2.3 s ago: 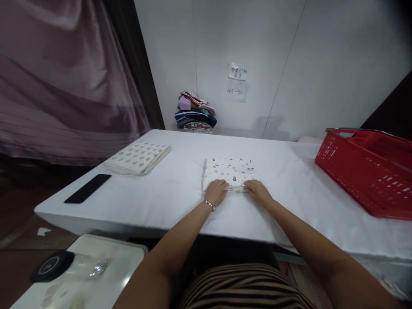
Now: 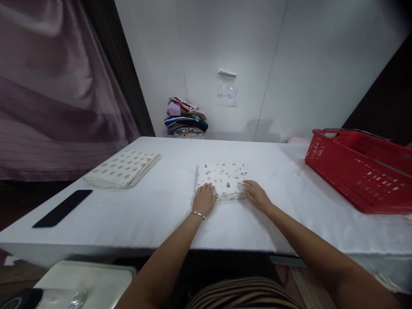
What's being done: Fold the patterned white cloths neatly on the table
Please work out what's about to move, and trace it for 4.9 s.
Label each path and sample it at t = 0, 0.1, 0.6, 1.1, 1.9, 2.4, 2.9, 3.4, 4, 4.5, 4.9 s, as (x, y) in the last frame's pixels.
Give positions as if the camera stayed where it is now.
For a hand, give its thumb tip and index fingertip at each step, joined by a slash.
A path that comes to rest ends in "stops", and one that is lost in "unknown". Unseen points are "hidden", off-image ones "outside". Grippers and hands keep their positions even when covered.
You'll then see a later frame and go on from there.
folded white cloth with small colorful prints: (223, 180) (222, 180) (225, 180) (225, 180) (226, 181) (223, 185) (221, 187) (219, 189) (216, 189) (218, 185) (219, 184)
left hand: (215, 195)/(216, 188) (215, 195)/(215, 188) (208, 193)/(207, 186) (206, 183)/(200, 177) (204, 180)/(194, 179) (201, 178)/(191, 174) (195, 177)/(192, 181) (198, 171)/(194, 168) (179, 182)/(178, 179) (186, 189)/(187, 187) (192, 182)/(191, 188)
right hand: (245, 190)/(239, 185) (238, 190)/(234, 183) (227, 201)/(222, 189) (221, 207)/(215, 193) unknown

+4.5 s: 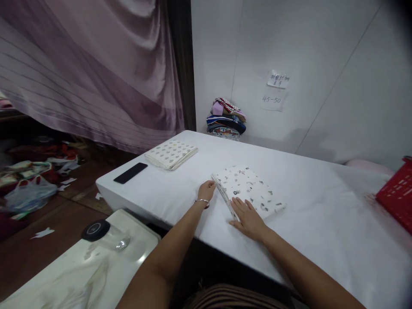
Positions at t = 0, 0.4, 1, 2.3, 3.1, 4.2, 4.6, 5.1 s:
left hand: (215, 185)/(216, 183) (222, 180)/(219, 185) (220, 183)/(217, 185) (213, 176)/(213, 176) (214, 174)/(213, 176) (228, 187)/(227, 179) stops
right hand: (230, 223)/(229, 202) (231, 222)/(230, 202) (232, 222)/(229, 203) (233, 226)/(228, 208) (234, 225)/(227, 208) (231, 227)/(226, 209) (239, 210)/(238, 196) (235, 190)/(236, 181)

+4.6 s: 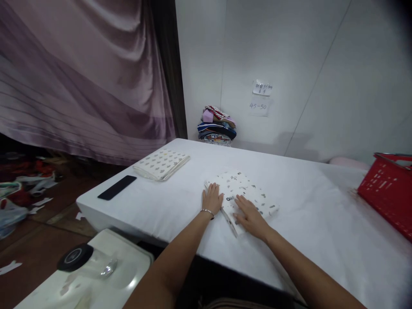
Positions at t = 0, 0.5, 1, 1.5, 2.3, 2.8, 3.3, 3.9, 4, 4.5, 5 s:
right hand: (234, 217)/(232, 203) (230, 197)/(229, 187) (221, 182)/(222, 175) (223, 179)/(225, 172) (230, 179)/(233, 172) (238, 186)/(240, 179) (248, 193)/(248, 184) (236, 221)/(234, 205) (233, 235)/(230, 215) (233, 238)/(230, 217) unknown

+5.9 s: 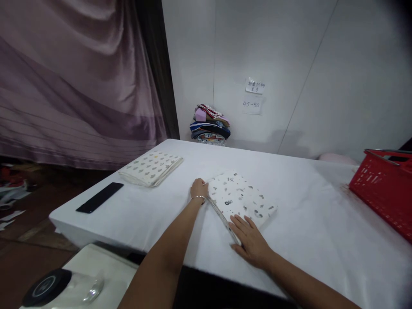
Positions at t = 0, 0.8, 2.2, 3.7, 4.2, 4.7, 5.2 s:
left hand: (206, 184)/(205, 184) (212, 182)/(215, 176) (213, 186)/(211, 179) (222, 183)/(215, 176) (223, 197)/(215, 187) (226, 192)/(223, 184) (223, 192)/(221, 185)
right hand: (235, 244)/(229, 224) (234, 246)/(229, 224) (250, 189)/(253, 185) (261, 195)/(264, 192) (223, 234)/(223, 215) (221, 239)/(220, 217) (246, 207)/(245, 194)

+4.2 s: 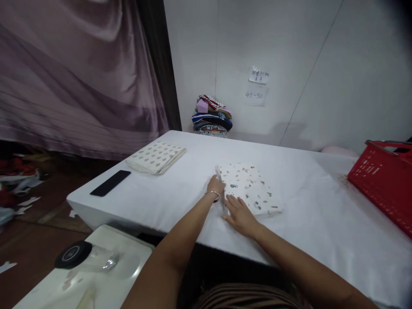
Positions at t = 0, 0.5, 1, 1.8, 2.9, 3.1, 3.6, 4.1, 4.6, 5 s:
left hand: (224, 184)/(216, 175) (227, 179)/(224, 172) (224, 180)/(222, 174) (222, 169)/(219, 167) (218, 167)/(217, 169) (218, 166)/(217, 166) (229, 172)/(226, 168) (228, 173)/(225, 167) (227, 173)/(226, 168) (230, 174)/(228, 171)
right hand: (224, 215)/(224, 199) (222, 220)/(221, 201) (245, 193)/(245, 181) (251, 188)/(252, 181) (249, 187)/(249, 180) (241, 183)/(242, 175) (236, 183)/(236, 175) (242, 171)/(244, 165) (256, 194)/(256, 184) (269, 208)/(267, 197)

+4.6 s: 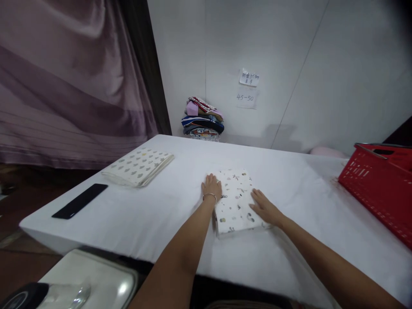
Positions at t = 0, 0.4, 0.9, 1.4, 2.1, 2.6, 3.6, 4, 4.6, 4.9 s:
left hand: (219, 182)/(217, 176) (222, 184)/(220, 180) (224, 204)/(221, 196) (218, 206)/(215, 197) (221, 210)/(214, 204) (221, 217)/(213, 204) (209, 183)/(211, 183) (214, 179)/(211, 180) (214, 178)/(211, 179) (214, 177)/(208, 172)
right hand: (250, 204)/(250, 193) (264, 222)/(262, 207) (264, 221)/(261, 208) (262, 202)/(264, 196) (259, 204)/(262, 197) unknown

